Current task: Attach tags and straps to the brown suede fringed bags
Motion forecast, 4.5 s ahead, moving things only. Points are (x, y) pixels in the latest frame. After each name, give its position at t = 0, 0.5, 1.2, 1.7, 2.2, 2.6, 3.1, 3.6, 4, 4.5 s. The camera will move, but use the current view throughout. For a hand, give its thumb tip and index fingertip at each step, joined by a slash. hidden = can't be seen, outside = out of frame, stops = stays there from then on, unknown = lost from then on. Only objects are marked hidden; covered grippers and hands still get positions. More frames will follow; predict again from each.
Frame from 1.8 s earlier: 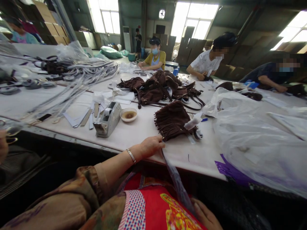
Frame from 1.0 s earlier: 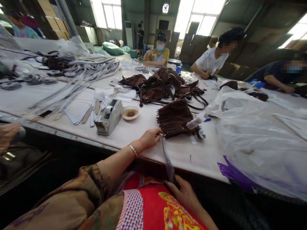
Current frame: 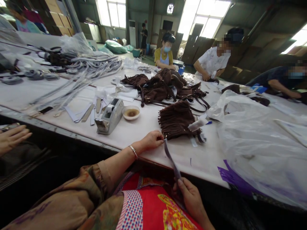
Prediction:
plastic-wrapped bag strap: (176, 172) (175, 176) (178, 180) (179, 179) (176, 180) (172, 163) (161, 153) (137, 127) (130, 136) (137, 130)
left hand: (162, 142)/(163, 142) (163, 137)/(165, 138) (164, 131)/(165, 132) (163, 129)/(165, 129) (169, 162)/(177, 162) (164, 165)/(165, 164) (137, 133)/(139, 134) (149, 139)/(148, 144) (168, 156)/(174, 150) (158, 149)/(156, 152)
right hand: (178, 181)/(176, 189) (176, 189)/(173, 185) (184, 207)/(179, 202) (188, 206)/(183, 206) (186, 189)/(186, 201) (177, 168)/(178, 179) (188, 184)/(193, 196) (180, 171)/(179, 175) (174, 157)/(174, 161) (195, 156)/(194, 153)

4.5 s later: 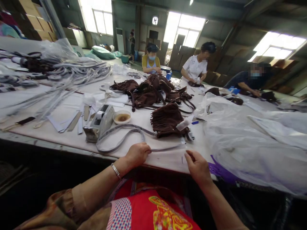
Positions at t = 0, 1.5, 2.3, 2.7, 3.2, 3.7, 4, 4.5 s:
left hand: (150, 152)/(149, 155) (163, 157)/(163, 158) (163, 157)/(163, 158) (163, 158)/(164, 159) (166, 158)/(163, 155) (164, 152)/(164, 153) (162, 158)/(162, 154) (162, 151)/(162, 151)
right hand: (185, 154)/(184, 152) (174, 152)/(171, 154) (171, 152)/(173, 158) (168, 151)/(167, 156) (166, 150)/(162, 148) (166, 148)/(165, 152) (166, 150)/(164, 151) (165, 146)/(163, 149)

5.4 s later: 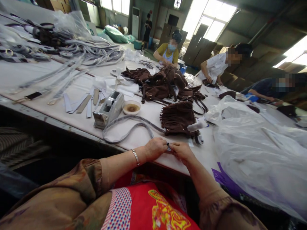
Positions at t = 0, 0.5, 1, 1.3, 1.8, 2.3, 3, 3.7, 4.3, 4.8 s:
plastic-wrapped bag strap: (134, 127) (134, 128) (128, 135) (127, 139) (120, 136) (123, 140) (125, 134) (130, 127) (134, 127) (138, 127)
left hand: (166, 150)/(165, 150) (164, 149)/(165, 148) (166, 149)/(165, 150) (164, 151)/(162, 148) (162, 151)/(162, 148) (163, 149)/(163, 148) (161, 150)/(162, 150) (158, 151)/(158, 148) stops
right hand: (168, 144)/(169, 149) (170, 145)/(169, 147) (169, 144)/(167, 146) (167, 145)/(166, 147) (166, 144)/(165, 148) (166, 142)/(163, 144) (164, 142)/(165, 145) (165, 144)/(166, 148) (164, 143)/(165, 147) (163, 144)/(163, 147)

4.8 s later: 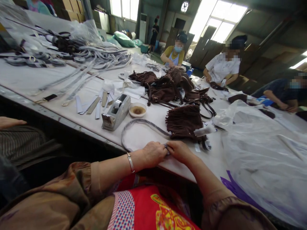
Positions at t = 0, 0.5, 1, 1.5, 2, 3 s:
plastic-wrapped bag strap: (144, 130) (146, 130) (149, 132) (152, 134) (156, 137) (162, 147)

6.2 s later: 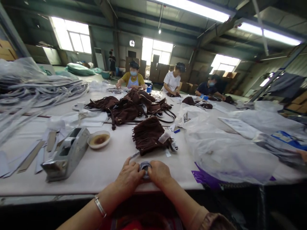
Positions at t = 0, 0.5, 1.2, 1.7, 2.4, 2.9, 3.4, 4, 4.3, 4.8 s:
plastic-wrapped bag strap: (144, 169) (146, 167) (146, 164) (145, 166) (145, 165) (138, 152) (138, 153) (138, 152) (139, 153) (147, 160)
brown cardboard strip: hidden hidden (170, 132) (179, 140) (165, 157) (146, 162) (145, 164) (146, 164) (145, 164) (145, 161)
left hand: (144, 177)/(143, 175) (145, 172)/(147, 171) (145, 169)/(144, 169) (145, 172)/(146, 171) (144, 173)/(143, 174) (132, 156)/(136, 158) (132, 157)/(135, 163) (133, 159)/(136, 163) (134, 159)/(137, 164) (145, 168)/(144, 173)
right hand: (150, 167)/(151, 170) (179, 135)/(177, 136) (172, 129)/(172, 129) (186, 144)/(187, 144) (168, 162)/(168, 167) (150, 169)/(153, 178) (147, 169)/(150, 176) (150, 168)/(152, 175) (148, 169)/(153, 180) (149, 169)/(146, 168)

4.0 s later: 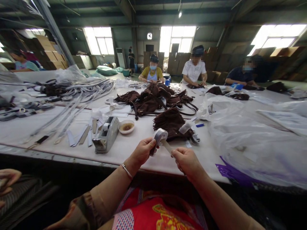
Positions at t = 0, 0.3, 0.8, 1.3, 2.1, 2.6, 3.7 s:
plastic-wrapped bag strap: (160, 136) (161, 137) (168, 144) (174, 153) (177, 156) (175, 157) (168, 163)
brown cardboard strip: (167, 146) (166, 146) (166, 144) (172, 152) (175, 159) (175, 165) (173, 158)
left hand: (156, 141)/(158, 146) (157, 141)/(159, 147) (166, 150)/(166, 154) (173, 160)/(172, 163) (176, 168)/(172, 166) (172, 163)/(171, 167) (176, 169)/(170, 169)
right hand: (171, 150)/(173, 157) (170, 151)/(174, 161) (170, 151)/(167, 151) (172, 158)/(173, 154) (176, 161)/(175, 155) (178, 159)/(174, 157) (173, 160)/(172, 160)

